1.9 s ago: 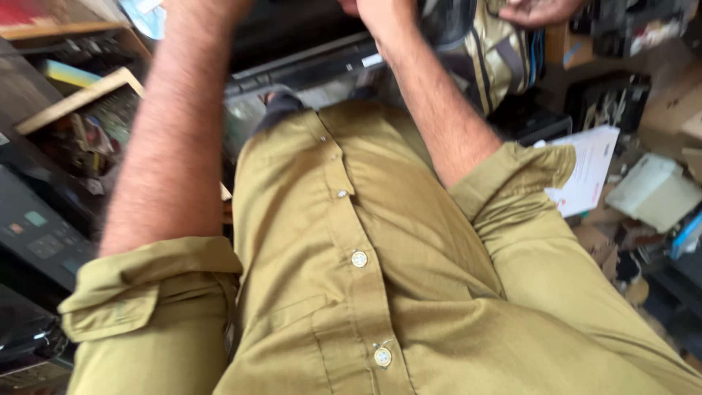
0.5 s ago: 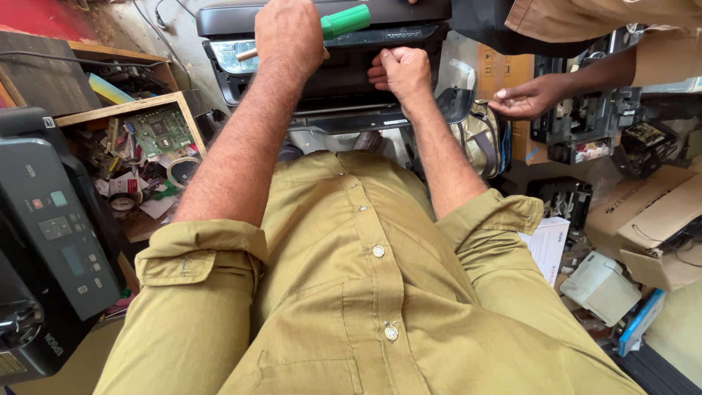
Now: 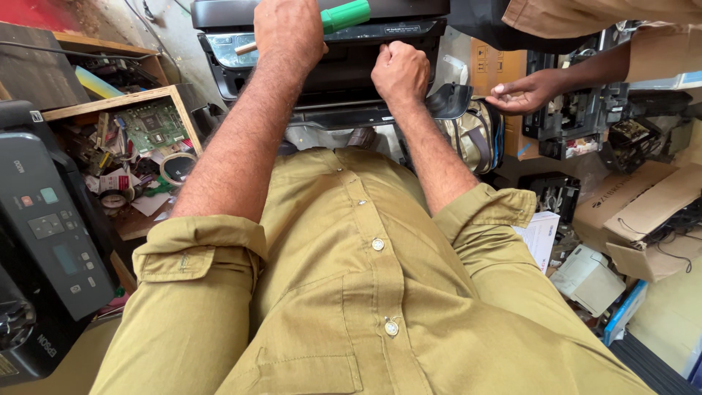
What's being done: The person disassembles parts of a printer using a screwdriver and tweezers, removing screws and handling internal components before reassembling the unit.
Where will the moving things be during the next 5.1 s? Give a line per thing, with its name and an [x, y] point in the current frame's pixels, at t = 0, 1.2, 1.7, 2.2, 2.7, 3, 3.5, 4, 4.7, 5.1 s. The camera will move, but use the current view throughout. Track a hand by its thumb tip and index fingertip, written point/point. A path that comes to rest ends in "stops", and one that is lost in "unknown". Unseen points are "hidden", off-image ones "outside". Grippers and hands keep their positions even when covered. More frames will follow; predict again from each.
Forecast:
right hand: [383, 46]/[389, 65] [382, 40]/[372, 48] [384, 37]/[385, 51] [386, 34]/[380, 41] [382, 39]/[375, 44] [380, 40]/[380, 49] [382, 44]/[376, 49] [386, 45]/[372, 55] [381, 49]/[374, 58] [381, 48]/[387, 61]

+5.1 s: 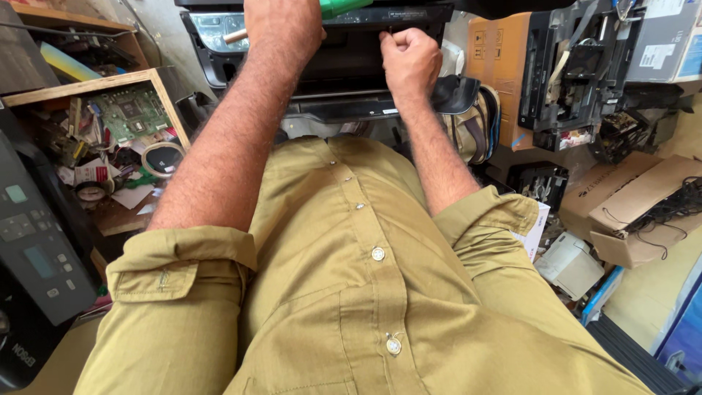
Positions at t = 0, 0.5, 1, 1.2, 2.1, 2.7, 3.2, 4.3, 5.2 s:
green-handled screwdriver: [305, 11] [297, 13] [295, 26] [296, 26] [300, 27] [298, 26] [300, 27] stops
left hand: [318, 34]/[299, 9] [315, 31]/[297, 13] [314, 46]/[285, 32] [315, 47]/[285, 31] [317, 46]/[289, 29] stops
right hand: [382, 34]/[389, 48] [386, 36]/[382, 36] [378, 46]/[373, 51] [373, 43]/[375, 50] [377, 47]/[386, 50] [384, 51]/[385, 46] [387, 52]/[381, 49] [383, 53]/[377, 53] [380, 54]/[378, 54]

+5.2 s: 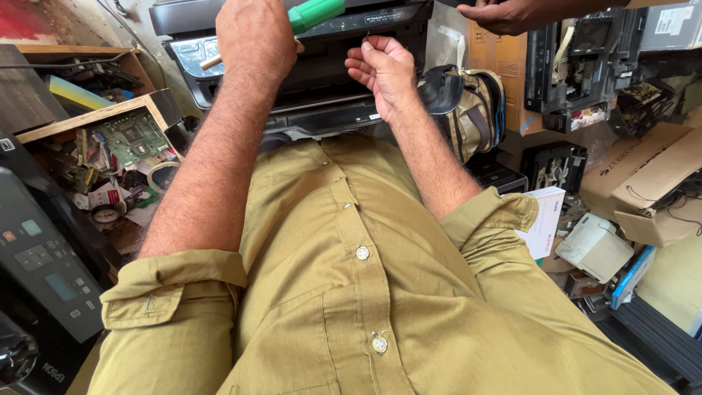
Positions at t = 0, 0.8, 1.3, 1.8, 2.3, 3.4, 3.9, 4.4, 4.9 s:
small silver screw: [367, 35] [368, 30] [370, 27] [373, 21] [369, 26] [371, 24] [369, 23] [370, 21] [458, 80]
right hand: [366, 43]/[365, 42] [366, 38]/[368, 36] [369, 35]/[369, 34] [375, 28]/[371, 27] [366, 29]/[362, 38] [367, 33]/[377, 31] [366, 32]/[375, 25] [368, 26]/[374, 25] [464, 83]/[463, 68]

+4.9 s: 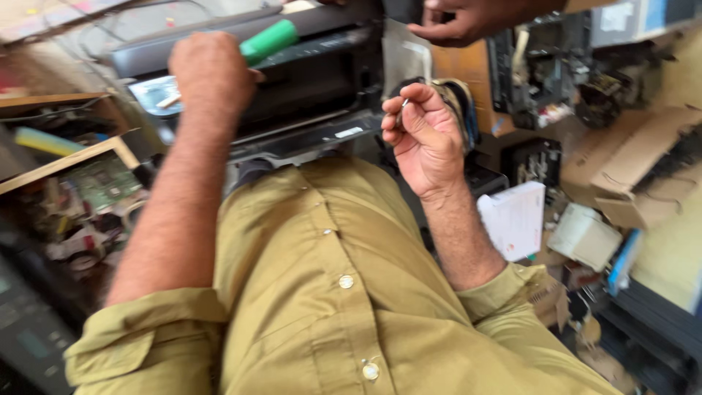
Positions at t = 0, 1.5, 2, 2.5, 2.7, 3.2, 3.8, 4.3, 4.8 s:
green-handled screwdriver: [233, 60] [231, 57] [229, 56] [228, 56] [229, 57] [233, 53] [239, 51] [238, 45] [235, 44]
small silver screw: [405, 102] [421, 131] [425, 119] [455, 119] [472, 111] [503, 97] [486, 65] [464, 48] [464, 48]
left hand: [262, 79]/[226, 68] [255, 69]/[225, 54] unknown
right hand: [410, 105]/[408, 91] [435, 123]/[431, 121] [442, 111]/[438, 112] [465, 118]/[462, 105] [478, 114]/[475, 101] [490, 102]/[495, 91] [499, 55]/[498, 49] [455, 114]/[452, 109] [372, 102]/[378, 76]

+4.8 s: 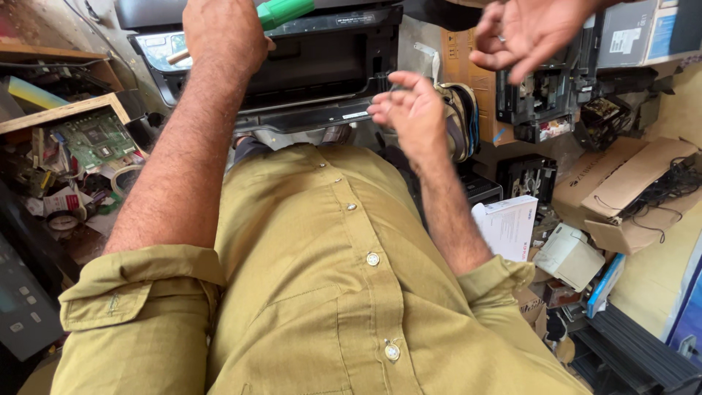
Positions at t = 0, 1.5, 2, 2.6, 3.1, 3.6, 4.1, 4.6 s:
green-handled screwdriver: [248, 24] [251, 20] [252, 16] [249, 20] [246, 9] [245, 11] [249, 3] [250, 4]
left hand: [270, 42]/[241, 18] [265, 33]/[244, 8] [264, 33]/[243, 11] [247, 18]/[245, 12] [242, 1]/outside outside outside [248, 1]/outside
right hand: [383, 103]/[392, 78] [379, 29]/[386, 33] [382, 27]/[388, 32] [374, 29]/[388, 37] [365, 36]/[374, 40] [360, 35]/[373, 39] [362, 36]/[371, 43] [366, 35]/[375, 41]

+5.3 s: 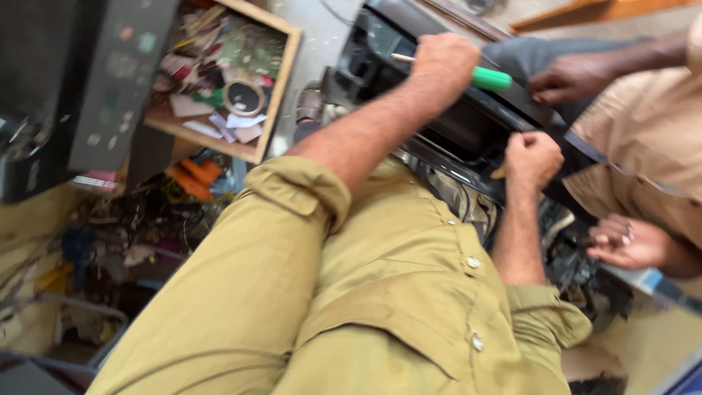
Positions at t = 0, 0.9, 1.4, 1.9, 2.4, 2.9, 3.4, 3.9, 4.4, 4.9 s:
green-handled screwdriver: [456, 70] [450, 81] [451, 79] [459, 63] [318, 148] [213, 259] [182, 254] [177, 221] [167, 200] [160, 154]
small silver screw: hidden [597, 198] [617, 207] [507, 180] [475, 163] [465, 153] [460, 150] [447, 153] [438, 156] [436, 155]
left hand: [462, 64]/[462, 65] [454, 99]/[445, 77] [460, 97]/[451, 75] [473, 84]/[462, 61] [338, 142]/[319, 146] [227, 238]/[225, 257] [200, 235]/[194, 247] [193, 206]/[184, 214] [183, 185]/[175, 195] [169, 142]/[161, 143]
right hand: [520, 134]/[521, 139] [606, 210]/[600, 202] [620, 218]/[604, 209] [507, 187]/[512, 184] [480, 168]/[483, 163] [470, 154]/[473, 152] [466, 150]/[469, 149] [453, 152]/[455, 152] [444, 156]/[448, 156] [441, 153]/[446, 154]

